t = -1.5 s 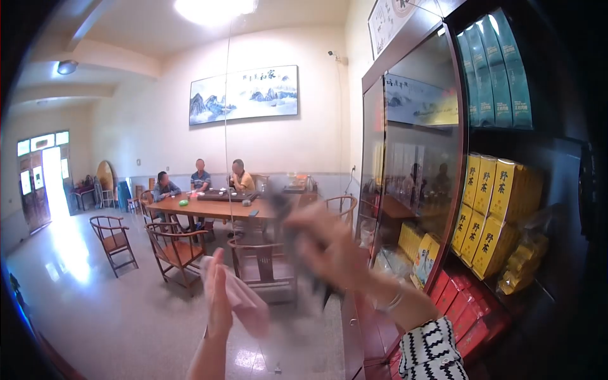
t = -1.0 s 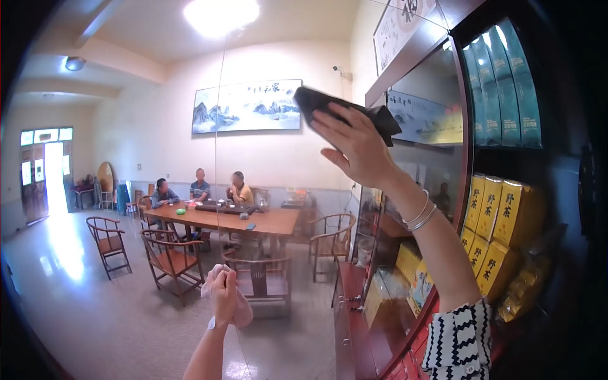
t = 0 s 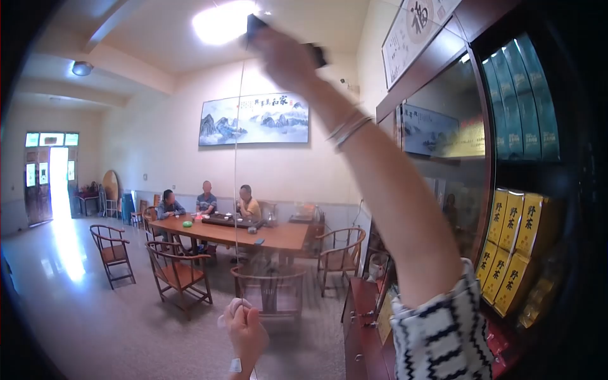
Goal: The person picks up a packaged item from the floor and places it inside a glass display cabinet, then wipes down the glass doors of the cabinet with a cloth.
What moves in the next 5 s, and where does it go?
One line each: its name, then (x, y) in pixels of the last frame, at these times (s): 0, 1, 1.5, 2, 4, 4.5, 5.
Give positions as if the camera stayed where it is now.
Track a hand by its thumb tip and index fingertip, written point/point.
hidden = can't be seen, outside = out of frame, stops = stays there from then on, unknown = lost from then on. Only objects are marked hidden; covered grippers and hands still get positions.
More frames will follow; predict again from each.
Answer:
dark grey cloth: (280, 40) (348, 19) outside outside hidden hidden (486, 69)
pink cloth: (239, 317) (249, 335) (236, 340) (233, 342) hidden hidden (236, 321)
left hand: (256, 308)/(254, 320) (253, 319)/(253, 327) (254, 329)/(253, 338) (252, 336)/(250, 346) unknown
right hand: (284, 50)/(275, 39) (327, 20)/(321, 14) (298, 4)/outside outside unknown

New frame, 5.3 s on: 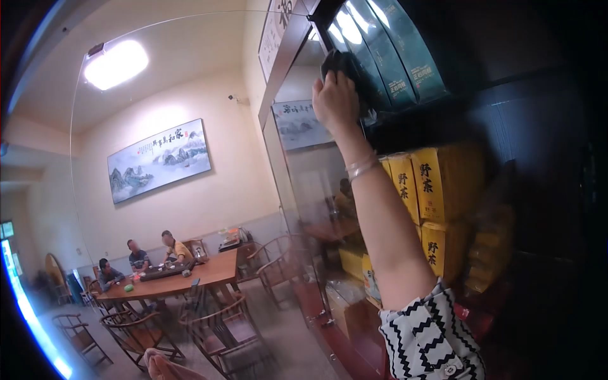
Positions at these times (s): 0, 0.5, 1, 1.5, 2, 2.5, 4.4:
dark grey cloth: (342, 74) (319, 146) (243, 139) (231, 114) (212, 93) (219, 69) (241, 27)
pink cloth: (166, 366) (181, 365) (181, 365) (184, 368) (180, 367) (182, 369) (168, 368)
glass cabinet door: (223, 237) (229, 229) (223, 234) (224, 238) (221, 236) (221, 238) (205, 235)
left hand: (154, 357)/(163, 361) (157, 343)/(167, 351) (161, 346)/(167, 347) (158, 348)/(167, 356) (161, 349)/(168, 352) (157, 353)/(167, 360) (158, 359)/(165, 361)
right hand: (318, 81)/(329, 78) (301, 176)/(310, 148) (246, 152)/(236, 130) (229, 143)/(216, 119) (196, 118)/(191, 93) (200, 80)/(201, 64) (219, 44)/(222, 38)

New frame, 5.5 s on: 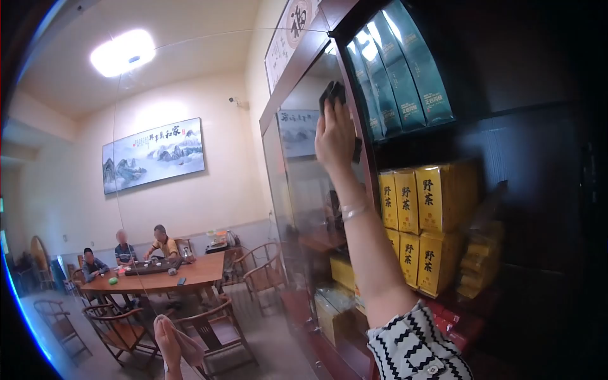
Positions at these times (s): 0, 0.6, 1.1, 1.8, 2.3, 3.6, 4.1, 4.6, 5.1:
dark grey cloth: (336, 103) (345, 111) (324, 71) (321, 31) (326, 34) (363, 211) (353, 122) (357, 121) (300, 106)
pink cloth: (182, 342) (177, 355) (177, 355) (162, 340) (158, 346) (187, 341) (184, 347) stops
glass cabinet door: (242, 223) (237, 229) (237, 229) (226, 217) (228, 224) (246, 226) (240, 232) (246, 246) (246, 239)
left hand: (163, 320)/(170, 327) (157, 332)/(165, 341) (159, 338)/(166, 339) (160, 334)/(165, 335) (163, 330)/(169, 331) (163, 317)/(170, 326) (160, 325)/(167, 334) stops
right hand: (322, 117)/(329, 101) (336, 128)/(340, 107) (314, 90)/(314, 76) (309, 36)/(312, 29) (322, 43)/(324, 38) (349, 231)/(355, 211) (352, 141)/(346, 124) (354, 142)/(347, 124) (293, 129)/(293, 106)

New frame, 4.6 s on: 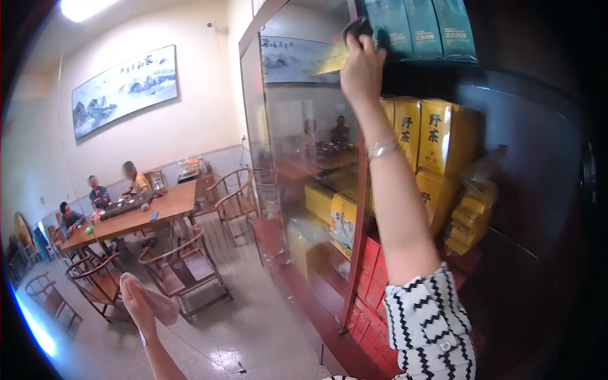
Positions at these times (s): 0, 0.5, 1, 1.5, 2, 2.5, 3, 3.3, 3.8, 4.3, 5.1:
dark grey cloth: (361, 36) (296, 7) (365, 47) (367, 177) (359, 244) (341, 328) (333, 293) (332, 273) (347, 240) (366, 191) (292, 249)
glass cabinet door: (217, 171) (217, 163) (217, 167) (236, 179) (235, 189) (224, 213) (224, 222) (223, 215) (230, 183) stops
right hand: (354, 58)/(349, 37) (284, 31)/(287, 7) (339, 51)/(359, 40) (347, 196)/(365, 177) (346, 256)/(359, 240) (346, 318)/(341, 310) (344, 294)/(349, 276) (343, 275)/(354, 257) (347, 249)/(361, 242) (352, 212)/(364, 195) (293, 265)/(285, 252)

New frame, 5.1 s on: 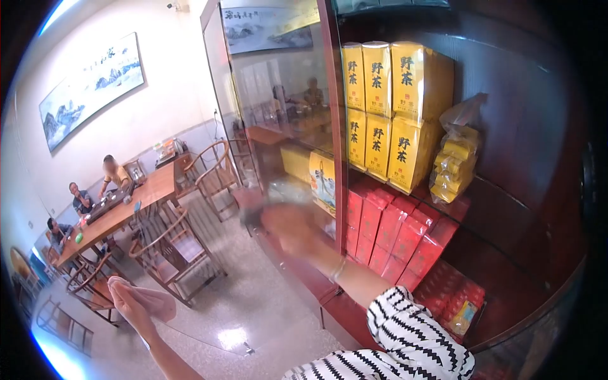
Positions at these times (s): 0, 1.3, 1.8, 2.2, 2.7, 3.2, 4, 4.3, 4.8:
dark grey cloth: (271, 211) (308, 1) outside outside outside outside outside hidden outside
glass cabinet door: (199, 154) (173, 145) (170, 152) (169, 147) (169, 142) (171, 126) (146, 134) (151, 128) (152, 140)
right hand: (275, 228)/(264, 215) (301, 32)/(300, 9) outside (283, 0)/outside outside outside outside unknown

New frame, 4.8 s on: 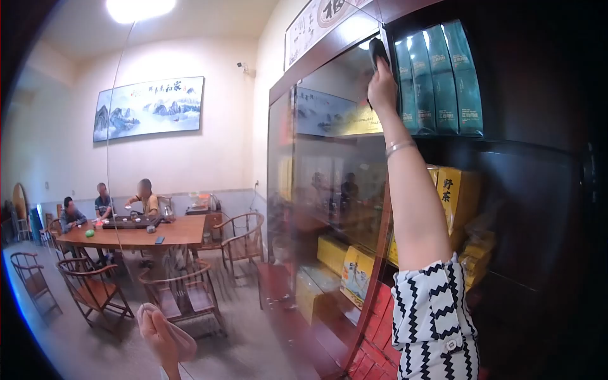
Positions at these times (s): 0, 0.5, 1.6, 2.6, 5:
dark grey cloth: (378, 59) (393, 184) outside outside hidden
pink cloth: (173, 335) (171, 343) outside outside hidden
glass cabinet door: (242, 199) (244, 207) (368, 329) (440, 294) (440, 294)
right hand: (376, 70)/(375, 55) (387, 205)/(392, 188) outside outside unknown

